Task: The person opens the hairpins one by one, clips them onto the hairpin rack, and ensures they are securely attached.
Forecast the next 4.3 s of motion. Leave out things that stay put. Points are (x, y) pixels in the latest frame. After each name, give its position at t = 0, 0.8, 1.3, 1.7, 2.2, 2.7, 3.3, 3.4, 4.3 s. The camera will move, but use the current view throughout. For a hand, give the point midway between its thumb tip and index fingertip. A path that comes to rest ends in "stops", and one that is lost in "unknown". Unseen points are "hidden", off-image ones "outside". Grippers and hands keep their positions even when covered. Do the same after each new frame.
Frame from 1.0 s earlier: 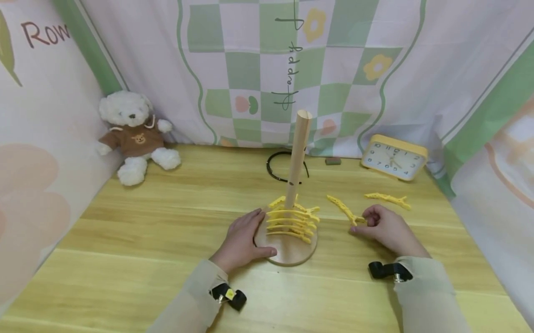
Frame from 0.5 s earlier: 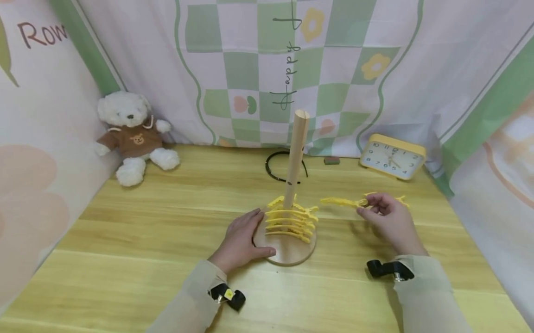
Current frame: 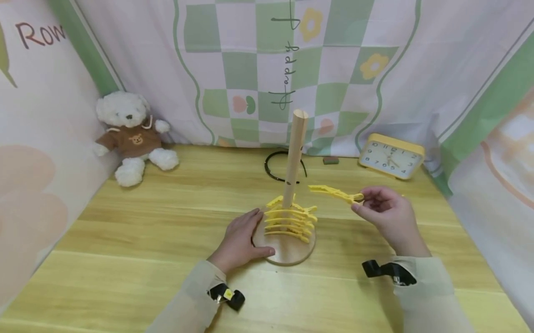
yellow hair clip: (336, 192) (318, 200) (306, 199) (300, 198) (293, 196) stops
right hand: (367, 201) (349, 208) (340, 210) (335, 208) (327, 208) (328, 206) (364, 191) (371, 190) (409, 199)

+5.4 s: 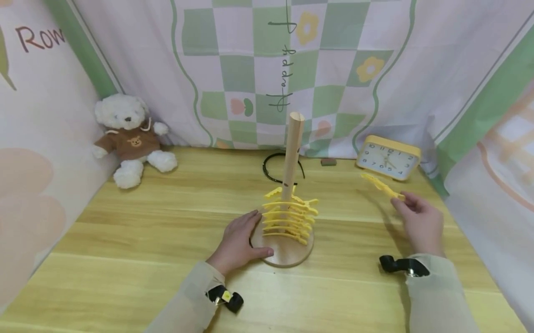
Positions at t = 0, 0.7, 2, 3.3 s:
yellow hair clip: (383, 186) (361, 174) (317, 193) (295, 190)
right hand: (407, 195) (390, 188) (344, 207) (326, 200)

